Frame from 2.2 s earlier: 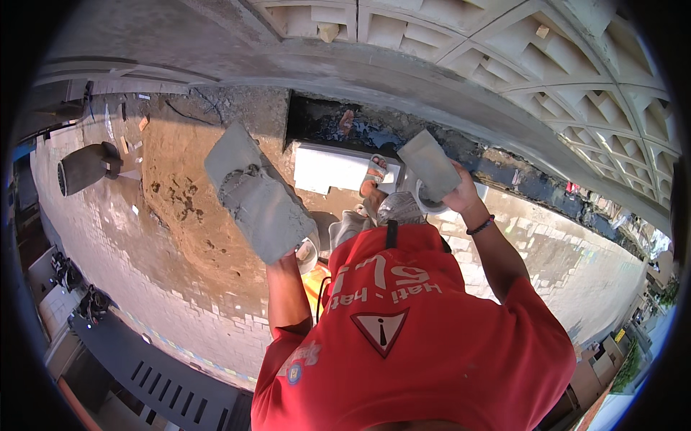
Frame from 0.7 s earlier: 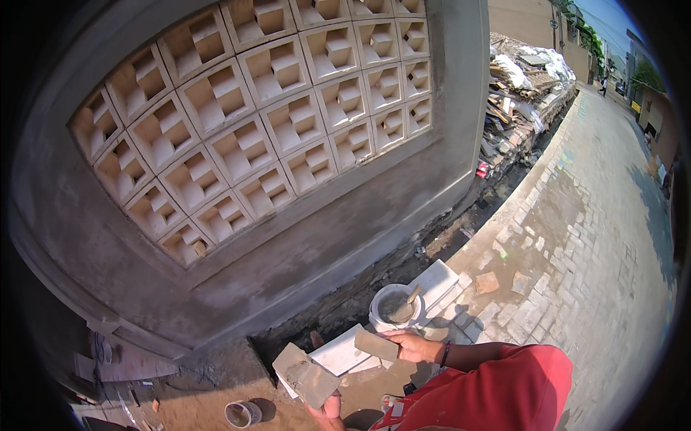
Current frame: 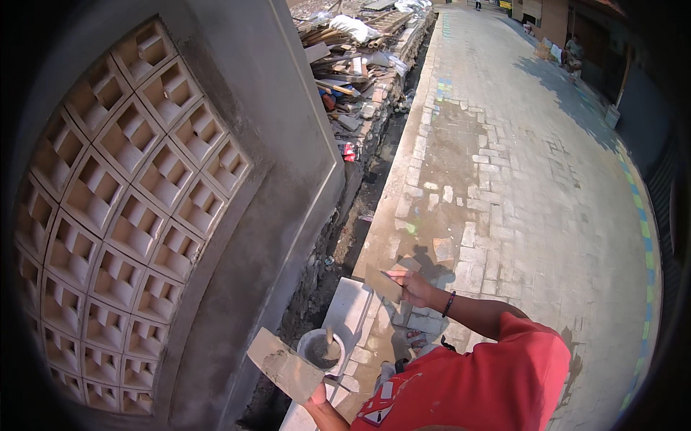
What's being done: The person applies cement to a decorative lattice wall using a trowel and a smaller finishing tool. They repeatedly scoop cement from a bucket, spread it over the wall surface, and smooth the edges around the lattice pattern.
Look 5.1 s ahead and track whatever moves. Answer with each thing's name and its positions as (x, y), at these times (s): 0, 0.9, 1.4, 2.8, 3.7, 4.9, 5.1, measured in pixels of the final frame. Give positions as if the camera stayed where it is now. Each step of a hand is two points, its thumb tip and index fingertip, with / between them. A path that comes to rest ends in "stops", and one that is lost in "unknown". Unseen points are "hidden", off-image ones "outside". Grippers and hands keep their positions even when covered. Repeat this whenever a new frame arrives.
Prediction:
long rectangular plastering trowel: (285, 365) (292, 300) (292, 270) (187, 205) (171, 193) (160, 212) (160, 212)
small finishing trowel: (383, 283) (376, 259) (362, 217) (200, 178) (205, 181) (163, 4) outside
left hand: (282, 376)/(286, 364) (287, 316)/(291, 300) (288, 287)/(290, 271) (175, 212)/(188, 207) (162, 195)/(168, 197) (154, 213)/(155, 218) (154, 214)/(154, 219)
right hand: (393, 280)/(385, 276) (384, 253)/(374, 251) (370, 212)/(361, 210) (200, 168)/(198, 169) (205, 169)/(201, 175) (174, 0)/outside outside

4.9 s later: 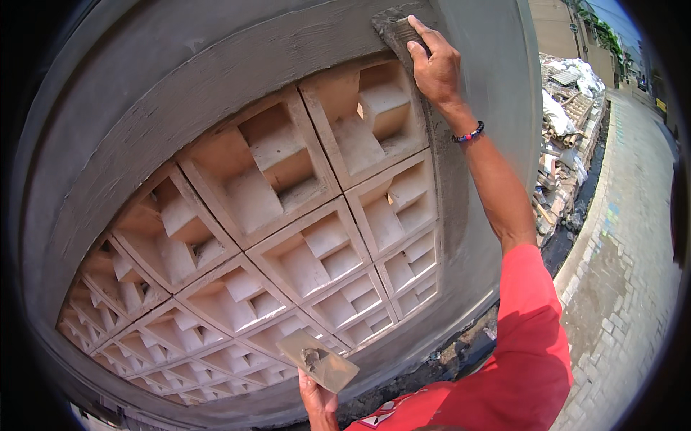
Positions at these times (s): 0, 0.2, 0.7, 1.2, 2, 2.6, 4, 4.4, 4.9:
long rectangular plastering trowel: (318, 361) (318, 361) (320, 359) (323, 363) (328, 362) (327, 363) (314, 374) (314, 372) (307, 378)
small finishing trowel: (397, 34) (448, 30) (365, 51) (434, 25) (397, 63) (398, 27) (423, 19) (181, 151) (339, 15)
left hand: (314, 373)/(306, 353) (313, 373)/(305, 353) (315, 371)/(309, 352) (317, 375)/(311, 355) (321, 372)/(318, 352) (320, 373)/(316, 353) (305, 386)/(303, 366) (305, 386)/(304, 363) (297, 390)/(296, 373)
right hand: (421, 39)/(418, 18) (447, 33)/(448, 13) (396, 43)/(392, 18) (446, 25)/(447, 8) (421, 61)/(417, 37) (407, 18)/(408, 2) (428, 25)/(436, 11) (206, 152)/(194, 121) (350, 11)/outside

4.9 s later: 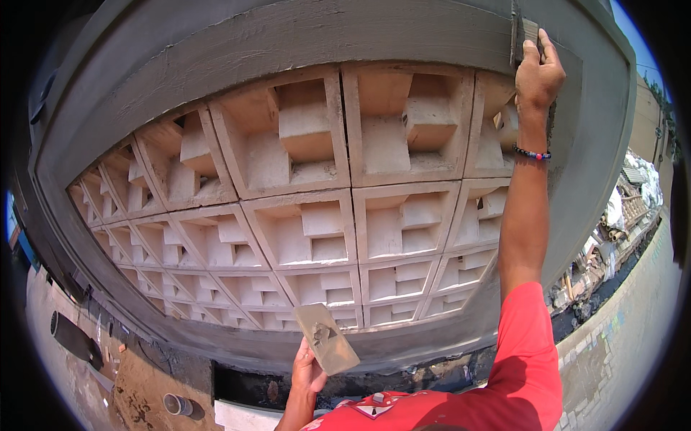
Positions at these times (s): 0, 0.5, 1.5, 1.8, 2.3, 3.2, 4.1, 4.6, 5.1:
long rectangular plastering trowel: (326, 338) (321, 345) (300, 354) (301, 351) (319, 346) (367, 334) (381, 324) (383, 325) (390, 322)
small finishing trowel: (521, 39) (218, 104) (402, 39) (533, 47) (404, 101) (550, 150) (542, 199) (575, 84) (560, 171)
left hand: (313, 347)/(315, 328) (308, 358)/(309, 337) (289, 365)/(290, 343) (290, 361)/(291, 340) (309, 354)/(310, 335) (356, 340)/(358, 324) (370, 331)/(370, 315) (373, 331)/(374, 317) (382, 329)/(382, 312)
right hand: (532, 42)/(544, 30) (244, 108)/(232, 81) (377, 49)/(387, 13) (538, 48)/(545, 36) (436, 104)/(434, 74) (564, 163)/(564, 143) (558, 199)/(553, 185) (587, 87)/(583, 70) (572, 177)/(572, 159)

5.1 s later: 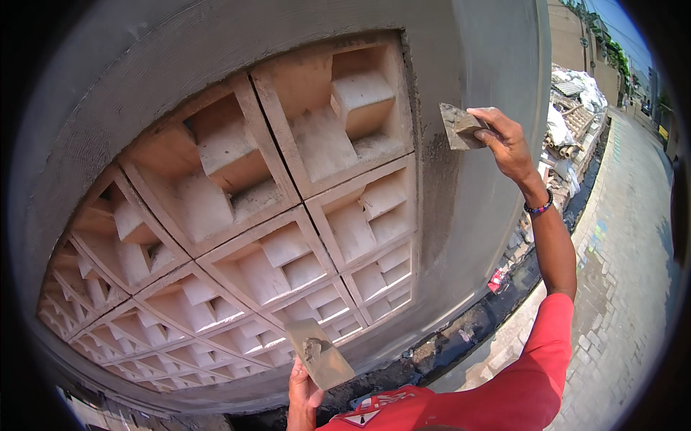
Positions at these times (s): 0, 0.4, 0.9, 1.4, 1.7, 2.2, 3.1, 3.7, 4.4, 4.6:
long rectangular plastering trowel: (318, 353) (317, 358) (329, 359) (326, 366) (325, 361) (324, 353) (337, 354) (342, 349) (349, 350) (350, 343)
small finishing trowel: (460, 127) (467, 2) (451, 167) (466, 58) (454, 77) (483, 48) (477, 71) (473, 87) (453, 185) (453, 225)
left hand: (309, 364)/(309, 344) (307, 370)/(308, 352) (315, 370)/(318, 350) (316, 377)/(318, 360) unknown
right hand: (480, 128)/(471, 106) outside (472, 161)/(460, 143) (481, 66)/(478, 44) (474, 90)/(470, 72) (499, 60)/(494, 37) outside (489, 96)/(481, 72) (474, 184)/(463, 170) (459, 231)/(454, 212)

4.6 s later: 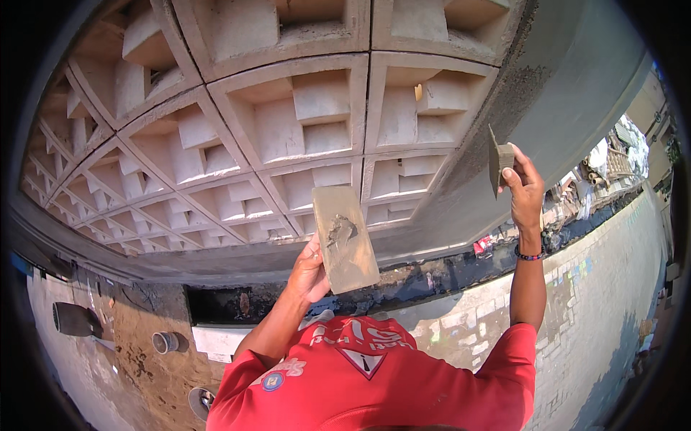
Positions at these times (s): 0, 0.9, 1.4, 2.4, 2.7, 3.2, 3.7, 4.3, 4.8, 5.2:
long rectangular plastering trowel: (344, 238) (337, 252) (329, 259) (322, 256) (314, 261) (305, 257) (288, 273) (298, 265) (305, 257) (310, 250)
small finishing trowel: (498, 161) (359, 233) (355, 275) (526, 154) (537, 120) (492, 73) (559, 83) (592, 5) hidden hidden
left hand: (323, 252)/(335, 225) (321, 255)/(327, 232) (319, 257)/(323, 247) (307, 258)/(314, 246) (301, 262)/(307, 250) (293, 262)/(297, 251) (274, 279)/(279, 266) (285, 268)/(291, 254) (293, 260)/(298, 247) (297, 253)/(303, 240)
right hand: (502, 170)/(503, 149) (369, 225)/(359, 209) (371, 259)/(355, 251) (532, 175)/(528, 154) (543, 146)/(539, 121) (507, 106)/(491, 78) (563, 113)/(561, 83) unknown

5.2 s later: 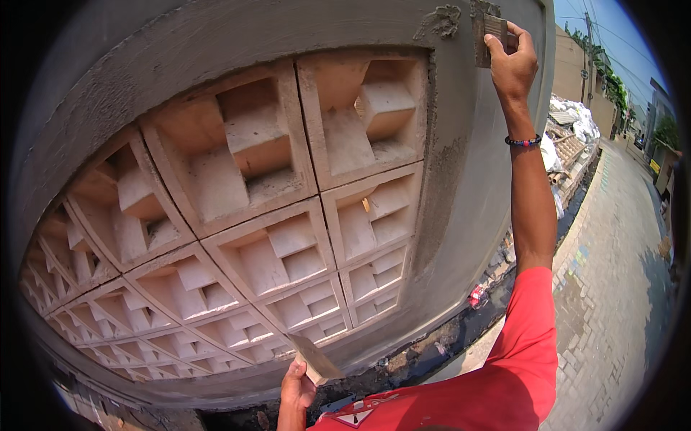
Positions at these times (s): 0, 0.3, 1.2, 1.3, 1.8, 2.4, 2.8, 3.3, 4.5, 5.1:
long rectangular plastering trowel: (315, 358) (311, 357) (304, 363) (303, 361) (293, 371) (299, 364) (294, 363) (290, 369) (290, 365) (288, 371)
small finishing trowel: (487, 34) (466, 29) (384, 29) (341, 42) (480, 24) (497, 37) (425, 18) (462, 17) (465, 45) (438, 24)
left hand: (305, 363)/(307, 351) (303, 362)/(305, 352) (293, 368)/(297, 357) (293, 368)/(295, 358) (283, 375)/(285, 362) (289, 367)/(293, 355) (286, 366)/(289, 354) (281, 373)/(283, 360) (280, 370)/(284, 358) (277, 376)/(279, 364)
right hand: (486, 35)/(500, 25) (472, 25)/(484, 16) (394, 24)/(399, 7) (371, 35)/(370, 16) (484, 19)/(489, 14) (498, 35)/(500, 27) (432, 9)/outside (470, 11)/(472, 4) (470, 45)/(475, 37) (445, 21)/(450, 10)

